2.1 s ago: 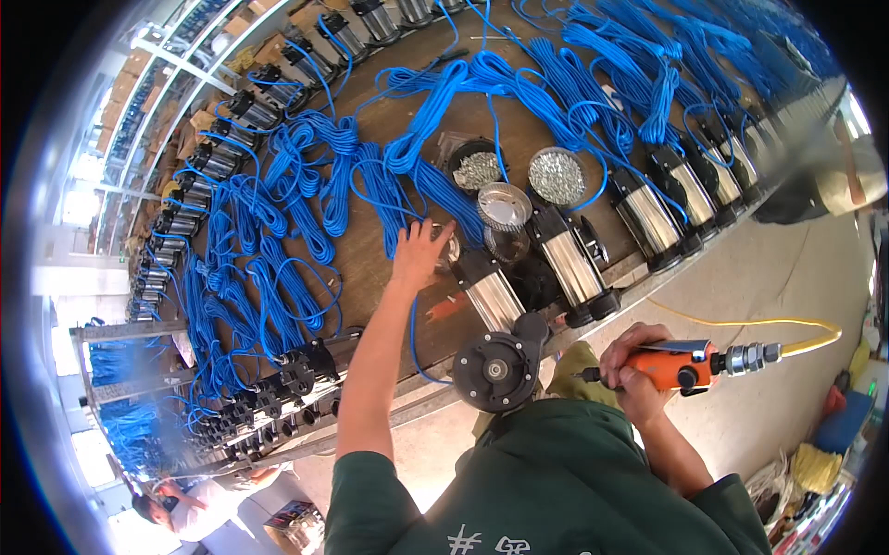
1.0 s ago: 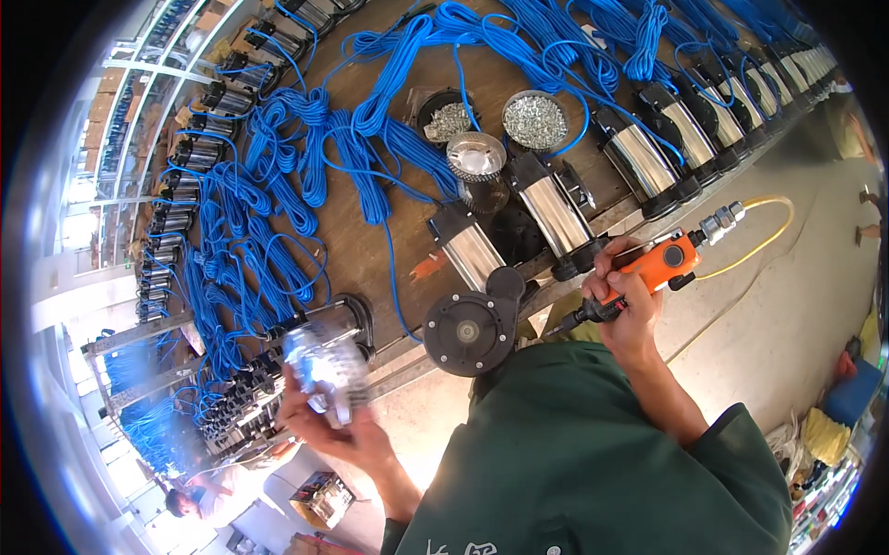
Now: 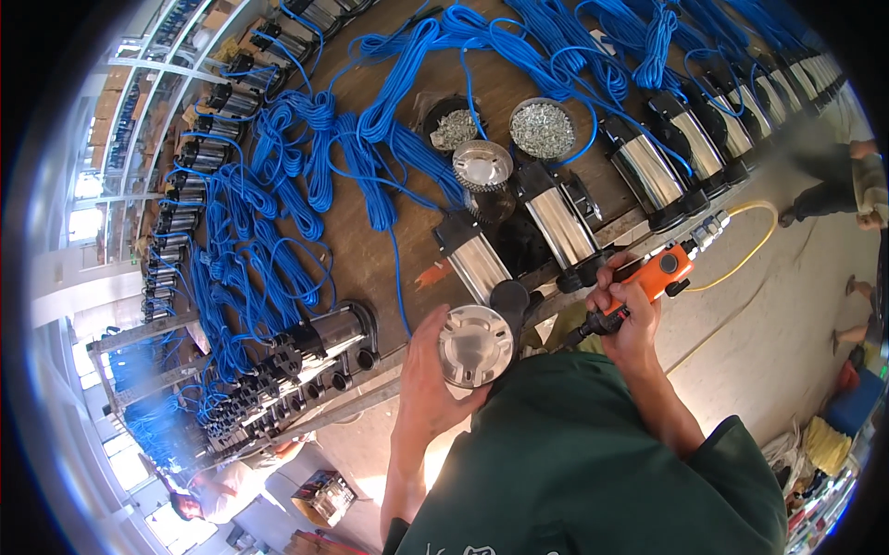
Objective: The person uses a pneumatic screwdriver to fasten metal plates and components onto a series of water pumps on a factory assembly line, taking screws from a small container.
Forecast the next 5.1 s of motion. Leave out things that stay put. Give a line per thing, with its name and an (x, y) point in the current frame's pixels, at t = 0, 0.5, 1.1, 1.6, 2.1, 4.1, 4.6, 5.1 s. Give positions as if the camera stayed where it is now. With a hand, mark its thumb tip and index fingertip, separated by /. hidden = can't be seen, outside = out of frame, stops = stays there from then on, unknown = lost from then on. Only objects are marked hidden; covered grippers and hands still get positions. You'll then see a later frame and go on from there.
orange pneumatic screwdriver: (656, 275) (696, 313) (718, 332) (708, 325) (709, 321) (681, 416) (622, 321) (597, 271)
left hand: (483, 381)/(445, 314) (450, 140)/(449, 124) (430, 119)/(440, 118) (435, 122)/(440, 121) (418, 121)/(425, 124) (415, 331)/(435, 336) (501, 376)/(517, 327) (500, 381)/(434, 322)
right hand: (618, 287)/(615, 264) (660, 312)/(661, 291) (693, 326)/(694, 310) (679, 323)/(680, 304) (678, 322)/(680, 298) (559, 423)/(587, 366) (548, 333)/(551, 298) (530, 304)/(530, 274)

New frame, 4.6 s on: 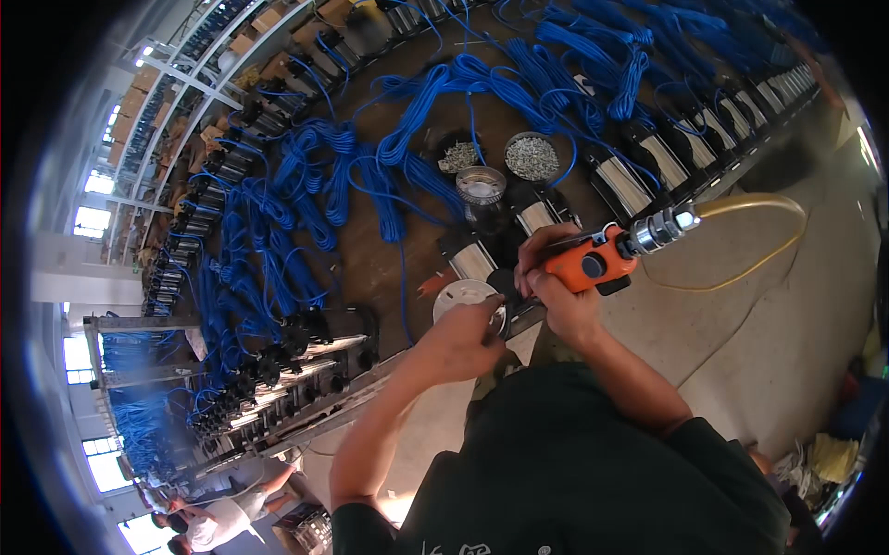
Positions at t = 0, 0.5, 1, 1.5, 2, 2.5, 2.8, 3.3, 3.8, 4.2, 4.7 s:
orange pneumatic screwdriver: (589, 262) (567, 231) (552, 260) (554, 261) (543, 249) (551, 250) (527, 265) (546, 259) (522, 220) (477, 232) (524, 227)
handful of small screws: hidden hidden hidden hidden hidden hidden (445, 338) (452, 310) stops
left hand: (493, 338)/(507, 298) (492, 349)/(436, 291) (493, 346)/(437, 298) (492, 347)/(438, 297) (484, 346)/(432, 300) (402, 355)/(410, 337) (419, 330)/(437, 316) (436, 303)/(457, 298) (423, 308)/(430, 294) (395, 319)/(409, 316) (427, 313)/(436, 309)
right hand: (530, 278)/(531, 245) (516, 259)/(515, 235) (499, 283)/(496, 256) (502, 283)/(499, 259) (497, 275)/(492, 252) (495, 279)/(494, 240) (477, 296)/(472, 260) (483, 282)/(486, 253) (476, 253)/(470, 225) (439, 264)/(436, 244) (479, 255)/(463, 218)

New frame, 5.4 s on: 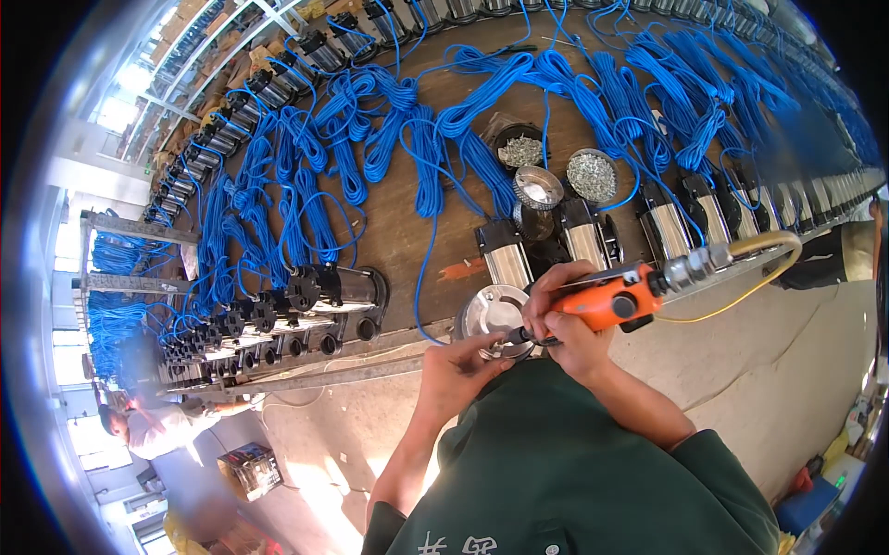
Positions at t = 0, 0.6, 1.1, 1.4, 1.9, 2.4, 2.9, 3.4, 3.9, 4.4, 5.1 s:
orange pneumatic screwdriver: (608, 301) (566, 319) (706, 254) (674, 245) (656, 251) stops
round steel plate: (497, 321) (497, 321) (514, 327) (507, 325) (402, 369) hidden hidden hidden hidden hidden hidden
steel and black water pump: (506, 268) (506, 268) (516, 280) (519, 271) (429, 314) (398, 278) (384, 277) stops
steel and black water pump: (583, 241) (583, 241) (583, 241) (583, 241) (583, 241) (583, 241) (516, 281) (546, 378) (576, 323) (573, 329) (561, 326)
black round pump cover: (545, 255) (545, 255) (545, 255) (545, 255) (545, 255) (545, 255) (545, 255) (545, 255) (545, 255) (550, 266) (482, 319)
left hand: (503, 364)/(497, 340) (512, 364)/(496, 322) (534, 361)/(513, 281) (523, 358)/(519, 294) (459, 372)/(386, 334) (432, 308)/(437, 315) (425, 345)/(428, 352) (426, 299)/(450, 298) (497, 316)/(494, 319) (563, 290)/(545, 275) (468, 347)/(481, 310)
right hand: (549, 319)/(553, 285) (518, 336)/(520, 311) (672, 245)/(658, 214) (650, 238)/(644, 237) (474, 279)/(449, 306) (389, 307)/(389, 251) (514, 338)/(516, 324) (606, 334)/(602, 337) (604, 280)/(601, 285) (603, 298)/(601, 289) (597, 312)/(600, 283)

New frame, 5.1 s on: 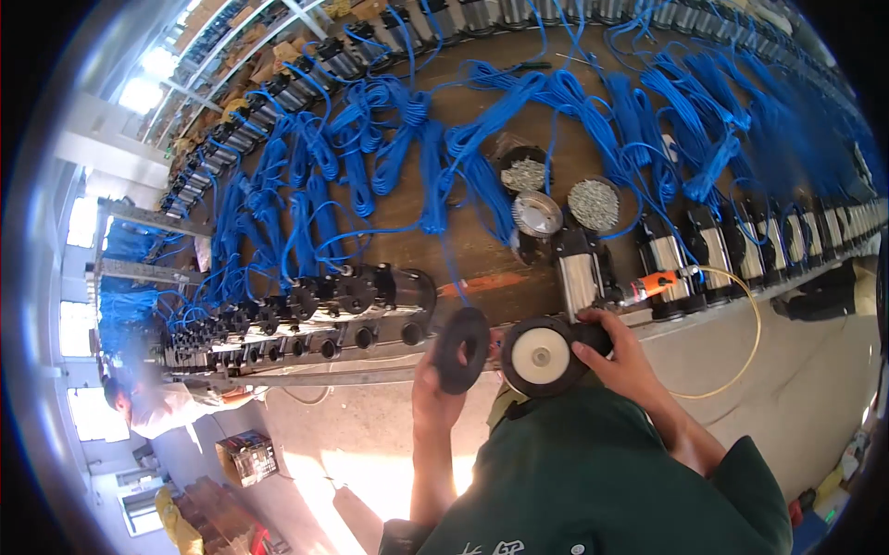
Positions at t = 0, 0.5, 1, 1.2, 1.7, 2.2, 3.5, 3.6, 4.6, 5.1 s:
orange pneumatic screwdriver: (653, 284) (653, 284) (653, 284) (653, 284) (653, 284) (647, 289) (766, 349) (766, 350) (741, 340) (709, 338)
steel and black water pump: (545, 357) (565, 356) stops
black round pump cover: (461, 350) (550, 357) stops
handful of small screws: hidden hidden hidden hidden hidden hidden (590, 195) (590, 195) (568, 298) (547, 304)
left hand: (447, 374)/(465, 338) (561, 387)/(542, 336) (548, 392)/(545, 327) (549, 393)/(545, 326) (541, 186)/(541, 178) (569, 185)/(574, 172) (590, 181)/(594, 188) (590, 181)/(594, 187) (550, 279)/(566, 288) (519, 290)/(536, 298)
right hand: (580, 347)/(587, 318) (592, 341)/(591, 316) (591, 344)/(588, 318) (592, 343)/(591, 317) (645, 312)/(646, 309) (622, 289)/(623, 295) (729, 326)/(747, 287) (728, 327)/(746, 288) (700, 326)/(708, 280) (657, 332)/(662, 285)

